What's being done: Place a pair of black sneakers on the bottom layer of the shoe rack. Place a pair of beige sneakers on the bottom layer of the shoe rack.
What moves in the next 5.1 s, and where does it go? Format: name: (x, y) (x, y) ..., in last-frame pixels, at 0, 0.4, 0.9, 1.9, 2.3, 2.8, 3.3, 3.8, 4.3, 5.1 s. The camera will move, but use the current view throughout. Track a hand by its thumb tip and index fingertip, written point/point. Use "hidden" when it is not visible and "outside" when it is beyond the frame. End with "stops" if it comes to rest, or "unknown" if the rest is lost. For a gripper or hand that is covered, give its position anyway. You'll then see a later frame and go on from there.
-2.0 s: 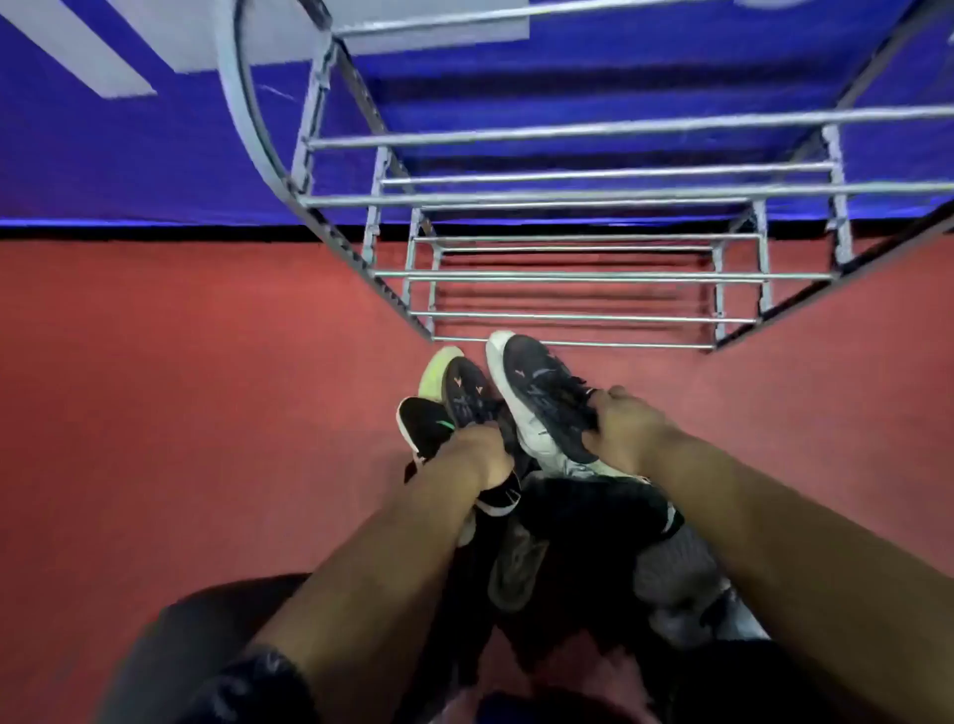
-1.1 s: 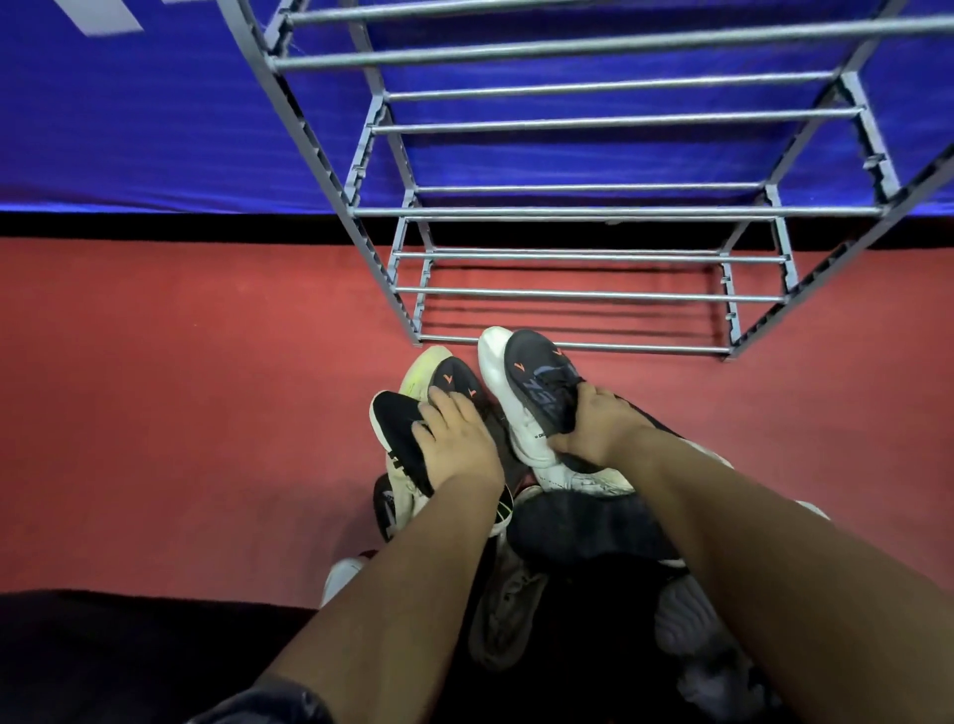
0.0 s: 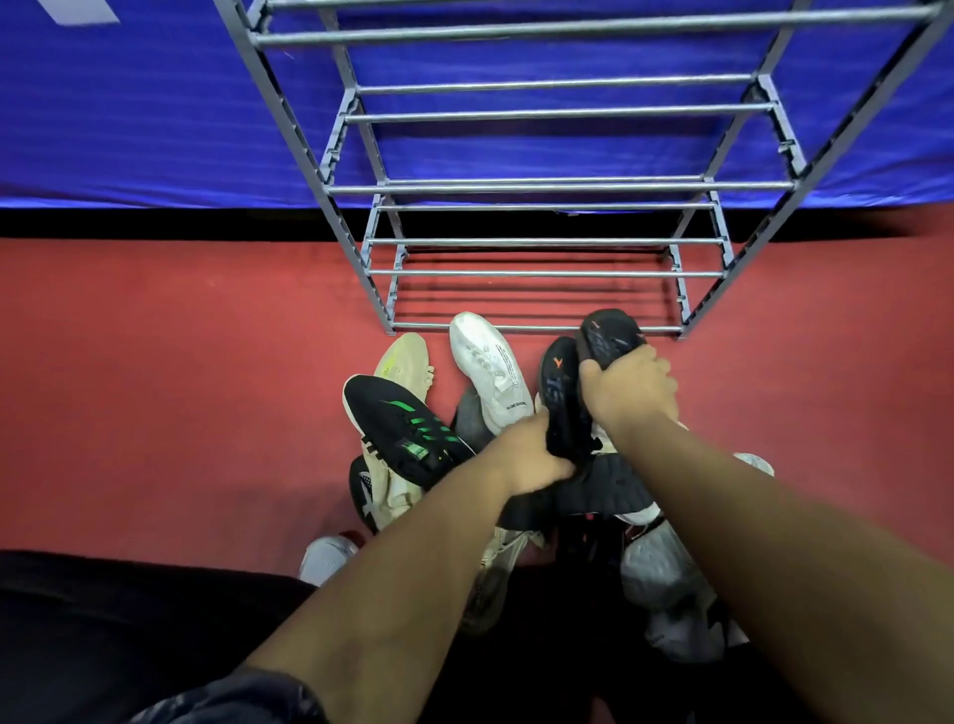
black sneaker with orange marks: (563, 396) (568, 377) (564, 395) (646, 292) (646, 272) (644, 275) (652, 279) (653, 288) stops
black sneaker with orange marks: (611, 343) (513, 379) (520, 370) (560, 290) (585, 263) (588, 274) (604, 282) stops
black sneaker with green stripes: (410, 430) (410, 430) (410, 430) (410, 430) (410, 430) (410, 430) (410, 430) (410, 430) (418, 444) (490, 414)
left hand: (571, 469)/(559, 425) (477, 372)/(486, 397) (546, 407)/(496, 391) (582, 338)/(541, 345) (609, 305)/(568, 303) (605, 335)/(568, 301) (598, 331)/(580, 298) (472, 344)/(474, 345) (383, 414)/(357, 415) (448, 396)/(462, 379)
right hand: (594, 365)/(640, 366) (526, 365)/(531, 402) (517, 457)/(582, 434) (631, 338)/(660, 324) (635, 323)/(663, 305) (650, 326)/(678, 299) (659, 348)/(676, 308) (603, 370)/(612, 356) (530, 419)/(542, 407) (551, 423)/(560, 417)

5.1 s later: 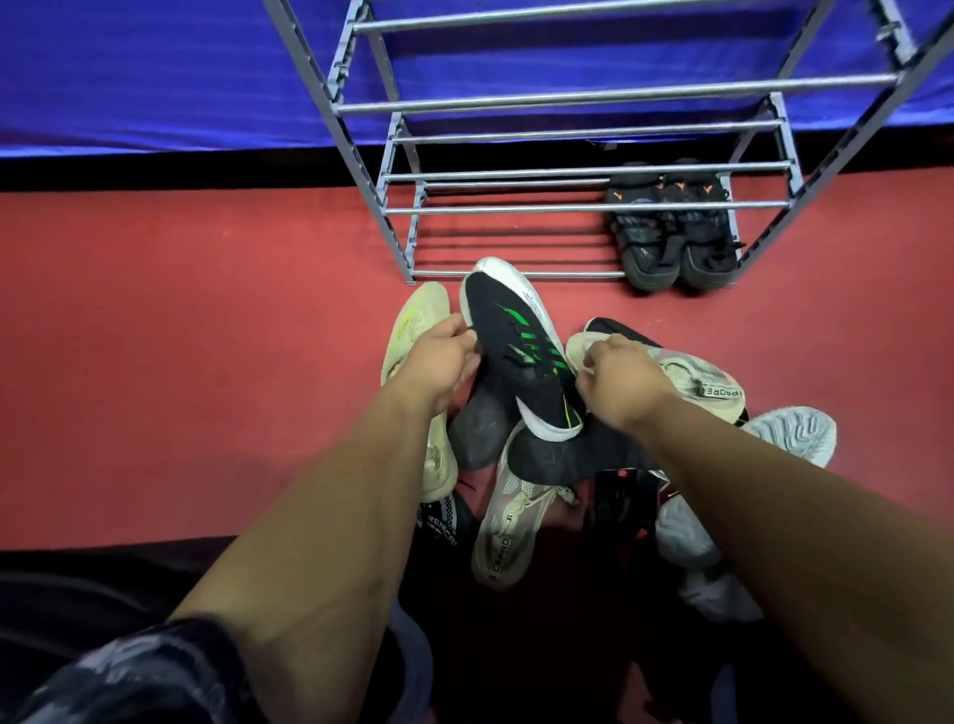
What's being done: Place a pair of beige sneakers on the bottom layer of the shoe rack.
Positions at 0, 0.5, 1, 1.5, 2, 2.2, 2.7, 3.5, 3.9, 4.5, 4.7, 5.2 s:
beige sneaker with lime accent: (414, 328) (418, 335) (428, 345) (426, 297) (529, 340) (526, 343) (532, 344) (521, 319) (503, 277) (521, 214) (531, 226) (471, 250)
beige sneaker with lime accent: (437, 455) (437, 455) (437, 455) (437, 455) (418, 431) (419, 427) (468, 287) (611, 340) (610, 285) (577, 247) (582, 254) (559, 249)
black sneaker with green stripes: (522, 355) (487, 390) stops
left hand: (473, 345)/(487, 325) (398, 390)/(400, 369) (414, 385)/(397, 403) (414, 386)/(422, 373) (435, 419)/(405, 435) (454, 448)/(426, 450) (502, 325)/(464, 321) (547, 389)/(484, 344) (523, 314)/(486, 313) (521, 241)/(508, 250) (530, 249)/(508, 263) (479, 284)/(445, 284)
right hand: (585, 373)/(594, 368) (582, 375)/(584, 369) (565, 387)/(566, 375) (519, 329)/(525, 346) (542, 360)/(540, 361) (538, 360)/(540, 369) (565, 342)/(576, 371) (583, 402)/(647, 353) (596, 336)/(629, 310) (583, 294)/(589, 263) (585, 295)/(592, 270) (566, 290)/(578, 254)

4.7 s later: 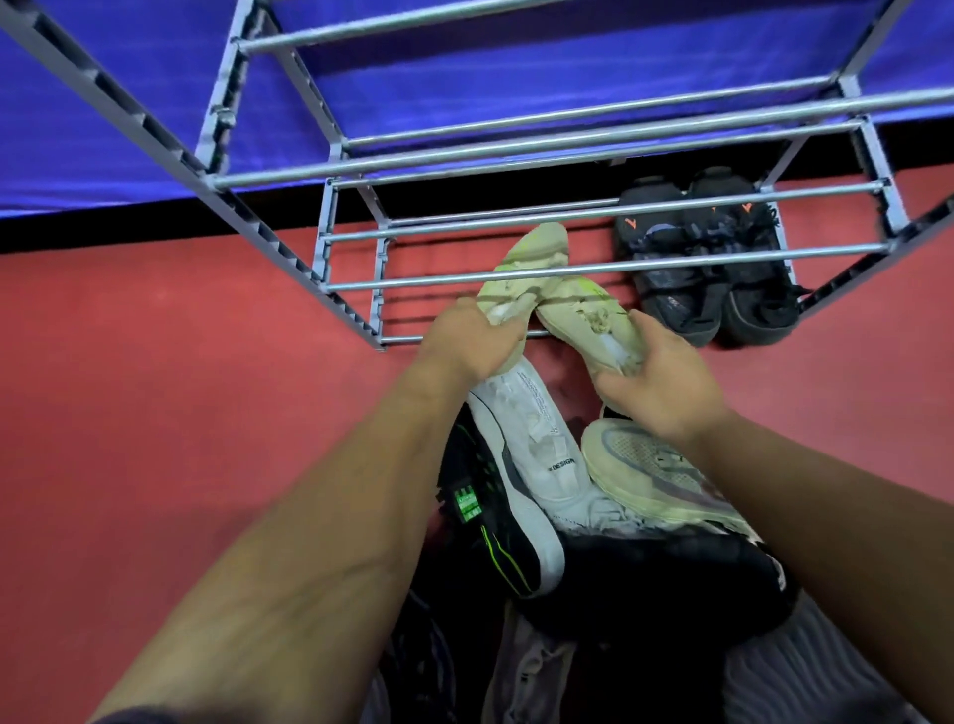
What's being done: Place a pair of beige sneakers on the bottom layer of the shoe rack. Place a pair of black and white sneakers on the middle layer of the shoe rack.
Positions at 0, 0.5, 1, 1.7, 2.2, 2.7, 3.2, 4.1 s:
beige sneaker with lime accent: (522, 284) (445, 321) (415, 261) (416, 263) (406, 276) (406, 298) stops
beige sneaker with lime accent: (593, 325) (562, 318) (517, 281) (481, 265) (472, 273) (475, 284) stops
black and white patterned sneaker: (420, 657) (420, 657) (420, 657) (420, 657) (420, 657) (420, 657) (413, 613) (443, 505)
black and white patterned sneaker: (656, 585) (656, 585) (656, 585) (656, 585) (656, 585) (656, 585) (656, 585) (649, 657)
left hand: (523, 319)/(497, 331) (460, 364)/(418, 362) (437, 306)/(401, 313) (428, 321)/(399, 302) (409, 349)/(389, 331) (464, 439)/(402, 441) (389, 619)/(343, 594) (452, 564)/(450, 546)
right hand: (602, 379)/(608, 343) (575, 375)/(587, 322) (518, 317)/(537, 320) (464, 326)/(490, 310) (491, 337)/(500, 313) (551, 420)/(550, 427) (538, 590)/(540, 540) (702, 710)/(701, 618)

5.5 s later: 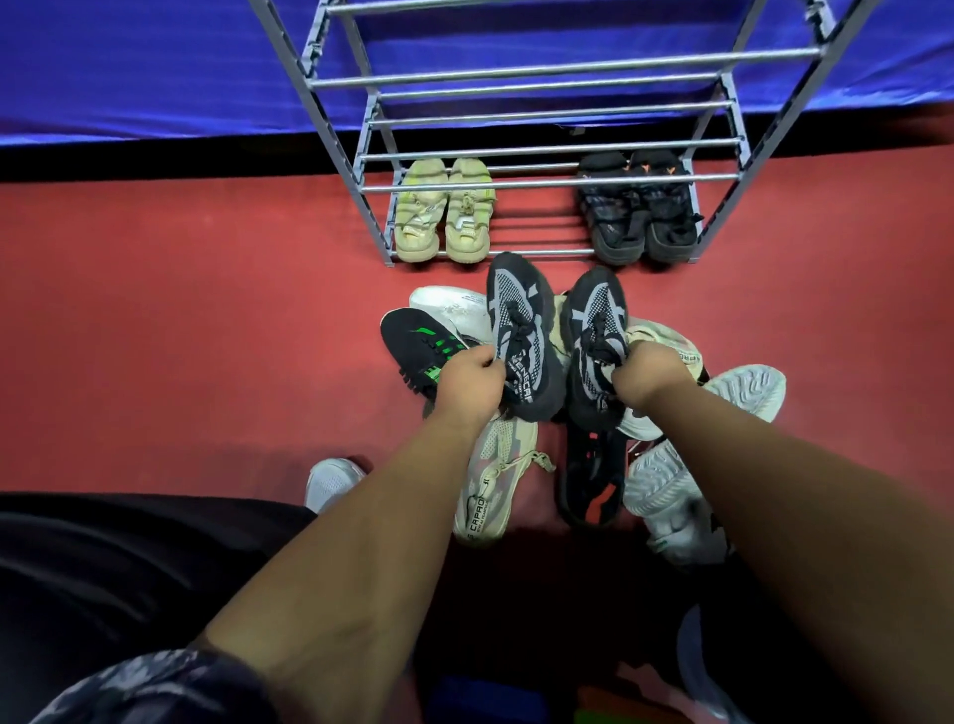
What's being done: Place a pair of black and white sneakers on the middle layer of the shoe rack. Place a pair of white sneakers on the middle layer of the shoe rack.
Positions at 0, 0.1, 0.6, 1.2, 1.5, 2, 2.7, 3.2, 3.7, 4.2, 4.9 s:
black and white patterned sneaker: (523, 334) (534, 334) (498, 302) (536, 320) (535, 318) (520, 290) (494, 155) (469, 106) (464, 120) (454, 132) (454, 132)
black and white patterned sneaker: (595, 346) (599, 343) (549, 377) (428, 325) (429, 327) (416, 289) (394, 126) (396, 92) (395, 109) (390, 116) (394, 135)
left hand: (495, 372)/(497, 386) (510, 367)/(518, 374) (490, 305)/(503, 313) (466, 319)/(452, 362) (477, 349)/(460, 365) (441, 337)/(428, 333) (417, 173)/(390, 185) (416, 145)/(373, 139) (412, 149)/(372, 149) (397, 187)/(388, 168) (499, 390)/(512, 394)
right hand: (626, 374)/(624, 377) (635, 361)/(631, 367) (543, 313)/(535, 332) (513, 399)/(549, 324) (516, 390)/(553, 316) (510, 322)/(544, 280) (481, 171)/(520, 141) (454, 134)/(490, 142) (438, 174)/(483, 121) (484, 172)/(492, 150) (630, 350)/(630, 367)

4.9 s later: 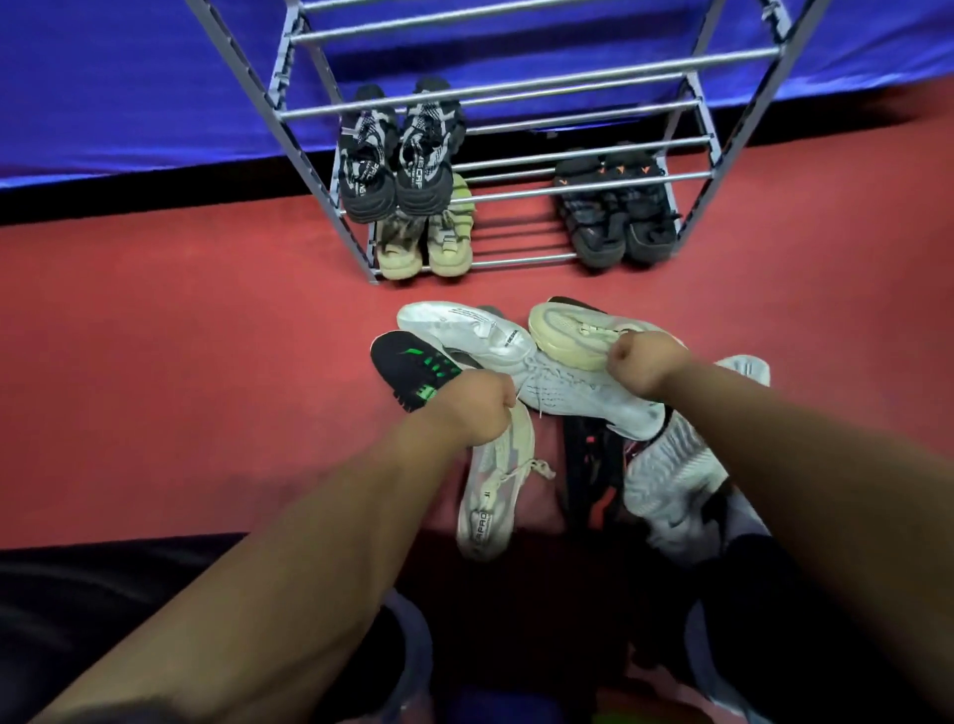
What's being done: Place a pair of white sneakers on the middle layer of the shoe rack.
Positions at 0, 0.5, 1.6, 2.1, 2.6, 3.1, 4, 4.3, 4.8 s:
white strap sneaker: (468, 334) (468, 334) (468, 334) (468, 334) (468, 334) (468, 334) (454, 330) (452, 330) (498, 269)
white strap sneaker: (686, 445) (686, 445) (681, 456) (611, 381) (470, 336) (451, 358) (391, 362) (389, 357) (421, 332)
left hand: (493, 403)/(506, 407) (503, 462)/(488, 463) (619, 491)/(583, 457) (596, 416)/(578, 396) (444, 361)/(455, 357) (491, 353)/(454, 376) (438, 393)/(414, 398) (445, 387)/(415, 397) (439, 348)/(391, 336)
right hand: (619, 353)/(620, 370) (591, 406)/(605, 421) (689, 350)/(698, 373) (638, 294)/(628, 316) (594, 369)/(594, 384) (600, 396)/(593, 399) (495, 366)/(495, 311) (488, 362)/(484, 307) (512, 275)/(551, 280)

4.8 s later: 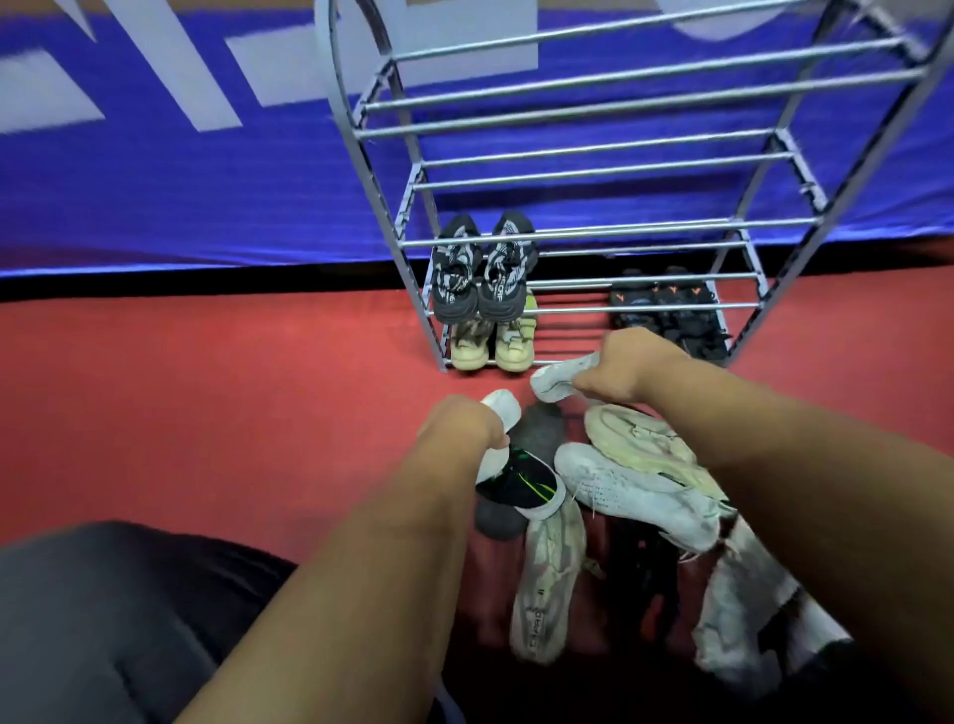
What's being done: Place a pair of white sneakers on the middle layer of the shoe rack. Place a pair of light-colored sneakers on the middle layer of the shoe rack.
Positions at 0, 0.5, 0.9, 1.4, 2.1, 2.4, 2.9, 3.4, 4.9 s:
white strap sneaker: (566, 376) (716, 268) (746, 229) (726, 235) (718, 257) stops
white strap sneaker: (496, 425) (588, 287) (638, 248) (652, 245) (654, 258) stops
black sneaker with green stripes: (522, 482) (522, 482) (522, 482) (522, 482) (522, 482) (522, 482) (485, 451) (437, 462) (437, 462)
white knit lace-up sneaker: (637, 494) (637, 494) (637, 494) (637, 494) (637, 494) (637, 494) (637, 494) (613, 484) (562, 455)
left hand: (509, 440)/(464, 424) (606, 311)/(561, 314) (651, 276)/(611, 287) (680, 299)/(640, 283) (592, 387)/(597, 385) (551, 486)/(541, 463) (512, 501)/(523, 472) (535, 529)/(478, 502) (506, 506)/(504, 509)
right hand: (581, 385)/(614, 391) (703, 301)/(723, 295) (735, 283)/(749, 270) (719, 270)/(739, 270) (709, 351)/(728, 332) (650, 449)/(668, 441) (647, 535)/(650, 509) (654, 528)/(652, 504) (576, 481)/(585, 470)

